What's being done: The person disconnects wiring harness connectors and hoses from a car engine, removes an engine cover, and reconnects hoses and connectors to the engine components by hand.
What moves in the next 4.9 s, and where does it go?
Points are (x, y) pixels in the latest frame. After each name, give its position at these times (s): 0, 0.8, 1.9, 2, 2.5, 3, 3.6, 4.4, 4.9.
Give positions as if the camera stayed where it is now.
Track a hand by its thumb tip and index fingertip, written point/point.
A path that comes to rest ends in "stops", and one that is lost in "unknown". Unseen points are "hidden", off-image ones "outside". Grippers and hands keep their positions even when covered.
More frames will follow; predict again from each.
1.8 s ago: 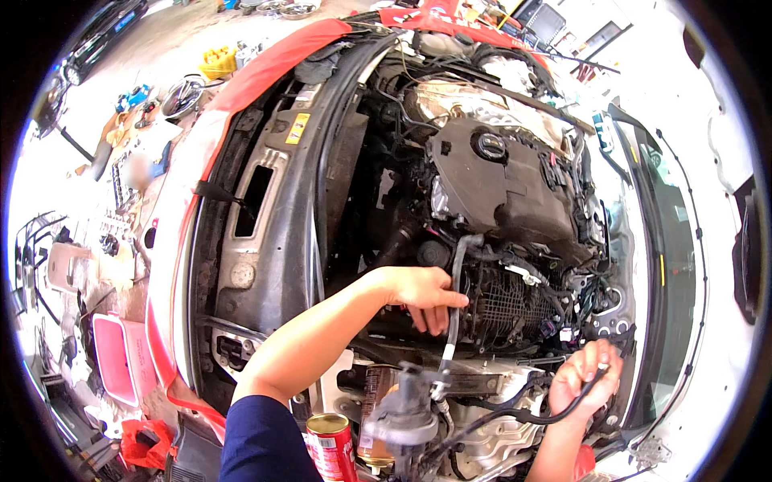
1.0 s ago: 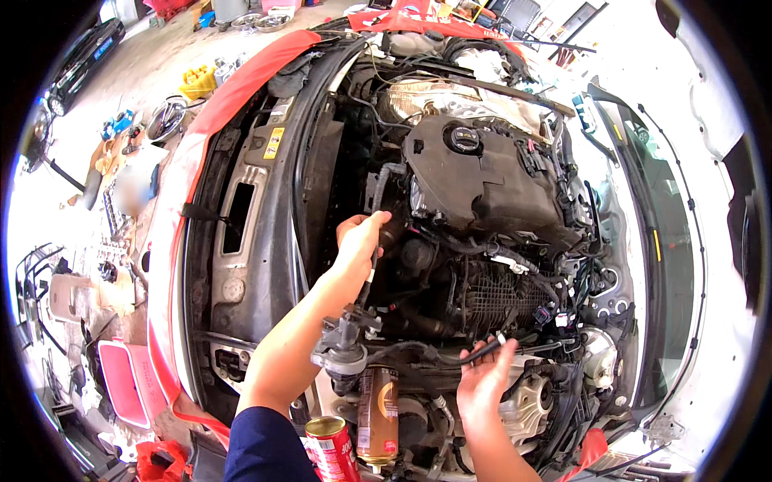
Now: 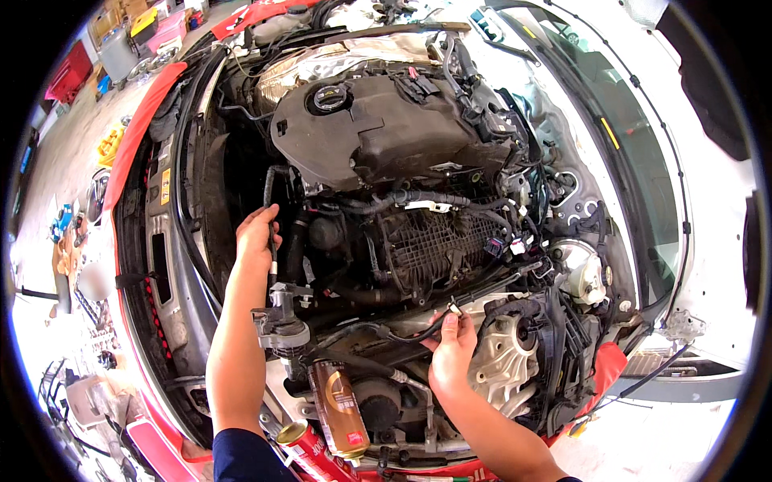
black hose assembly with gray valve: (282, 328) (290, 235) (258, 370) (278, 436) outside outside outside hidden (129, 403)
left hand: (277, 206)/(271, 206) (269, 206)/(272, 208) (261, 216)/(262, 210) (257, 225)/(259, 217) outside unknown
right hand: (452, 311)/(445, 312) (463, 301)/(461, 296) (512, 412)/(507, 363) (514, 476)/(532, 425) outside/(625, 465) outside outside outside/(243, 480) (249, 325)/(234, 320)

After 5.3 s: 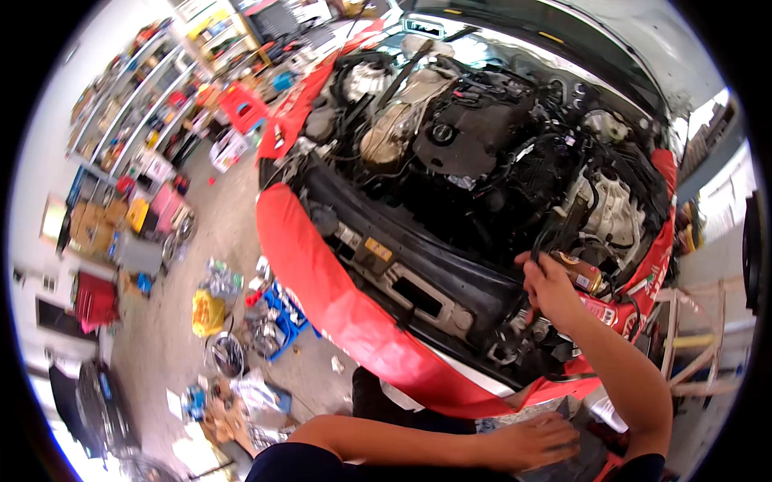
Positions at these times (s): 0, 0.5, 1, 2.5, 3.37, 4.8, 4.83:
black hose assembly with gray valve: (519, 323) (547, 329) (579, 300) (447, 329) (454, 339) (471, 344) (471, 342)
left hand: (544, 452)/(575, 436) (358, 296)/(366, 269) (434, 191)/(434, 164) (452, 145)/(450, 141) (450, 144)/(448, 141) (456, 164)/(450, 145) (461, 163)/(452, 144)
right hand: (523, 268)/(515, 266) (394, 349)/(403, 333) (394, 332)/(399, 316) (440, 336)/(478, 342) (463, 339)/(494, 346) (499, 364)/(493, 344) (497, 362)/(490, 344)

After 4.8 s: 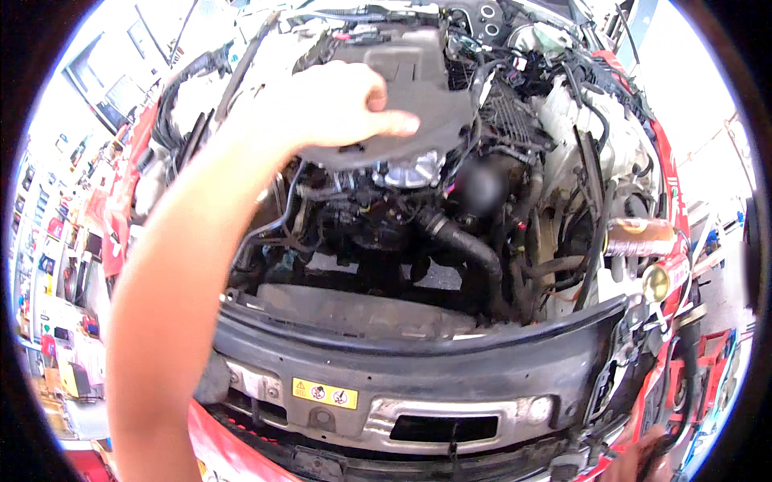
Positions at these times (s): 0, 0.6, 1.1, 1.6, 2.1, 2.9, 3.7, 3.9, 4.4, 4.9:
black hose assembly with gray valve: (597, 458) (603, 397) (612, 378) hidden hidden hidden (506, 170) (487, 199) (487, 217) (508, 193)
left hand: (405, 132)/(366, 109) (444, 93)/(412, 48) (446, 79)/(399, 42) (483, 154)/(480, 110) (495, 150)/(495, 106) (490, 170)/(486, 133) (499, 294)/(519, 236) (487, 268)/(494, 239) (453, 268)/(449, 251) (506, 262)/(494, 242)
right hand: (661, 465)/(632, 445) (641, 454)/(593, 455) (640, 441)/(600, 478) (624, 443)/(605, 443) outside/(636, 472) outside/(616, 461) (494, 176)/(486, 212) (458, 171)/(473, 182) (490, 171)/(497, 169) (507, 168)/(509, 160)

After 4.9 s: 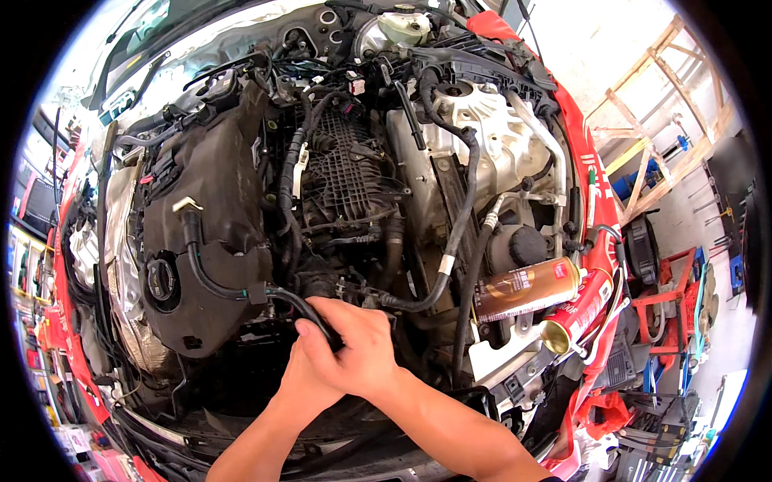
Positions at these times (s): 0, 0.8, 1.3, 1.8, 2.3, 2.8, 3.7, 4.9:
black hose assembly with gray valve: (338, 304) outside (415, 416) (440, 416) (484, 433) (486, 434) (400, 380) (350, 297)
left hand: (365, 356)/(356, 328) (335, 381)/(400, 320) (351, 397)/(401, 356) (386, 419)/(413, 359) (425, 442)/(448, 392) (415, 444)/(421, 366) (389, 341)/(385, 322) (360, 320)/(348, 283)
right hand: (303, 323)/(308, 303) (607, 370)/(605, 388) (525, 306)/(519, 319) (508, 311)/(485, 324) (489, 321)/(464, 329) (484, 312)/(457, 320) (527, 376)/(494, 358) (355, 279)/(348, 276)

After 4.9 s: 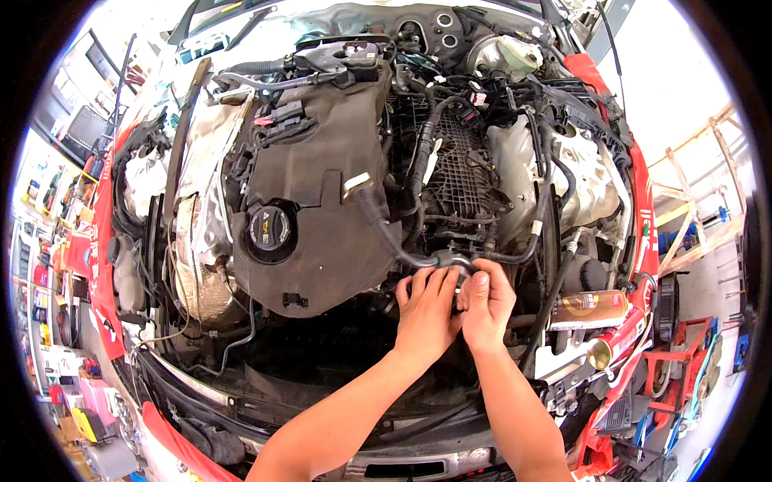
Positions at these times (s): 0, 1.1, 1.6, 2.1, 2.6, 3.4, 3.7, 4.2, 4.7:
black hose assembly with gray valve: (458, 287) (457, 283) (457, 283) (453, 288) (468, 277) (470, 271) (458, 269) stops
left hand: (455, 309)/(456, 274) (453, 318)/(451, 304) (467, 318)/(461, 301) (462, 315)/(457, 301) (480, 325)/(477, 308) (479, 319)/(466, 287) (463, 314)/(461, 285) (462, 310)/(464, 286) (461, 313)/(452, 290)
right hand: (477, 272)/(465, 268) (493, 262)/(489, 254) (494, 254)/(490, 247) (484, 255)/(486, 251) (505, 244)/(502, 243) (510, 234)/(509, 237) (504, 232)/(502, 233) (507, 227)/(500, 230) (506, 223)/(501, 223)

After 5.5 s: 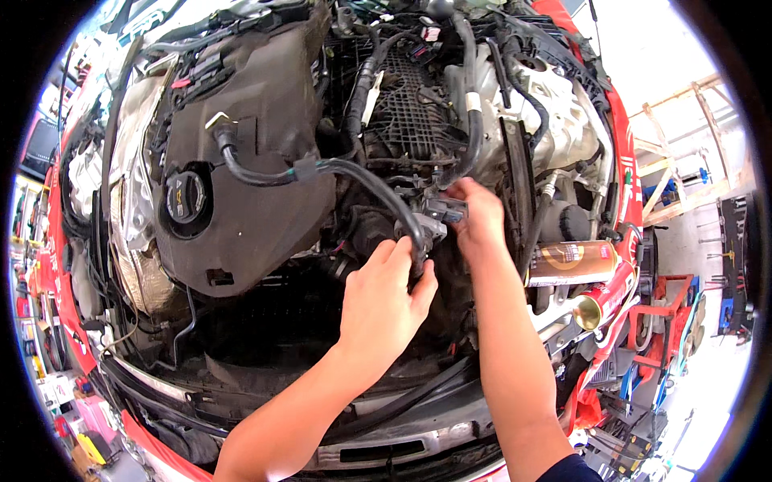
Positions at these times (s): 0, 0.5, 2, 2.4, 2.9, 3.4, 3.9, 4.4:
black hose assembly with gray valve: (425, 223) (364, 188) (361, 181) (361, 185) (328, 159) (260, 72) (260, 83) (260, 83)
left hand: (428, 267)/(416, 260) (369, 239)/(356, 248) (368, 219)/(351, 232) (371, 224)/(353, 232) (340, 211)/(315, 221) (233, 65)/(232, 79) (216, 108)/(181, 121) (430, 210)/(417, 183)
right hand: (464, 176)/(451, 180) (445, 174)/(429, 173) (429, 165)/(447, 175) (428, 169)/(443, 177) (427, 168)/(448, 176) (428, 170)/(444, 176) (423, 174)/(440, 187) (426, 177)/(445, 187)

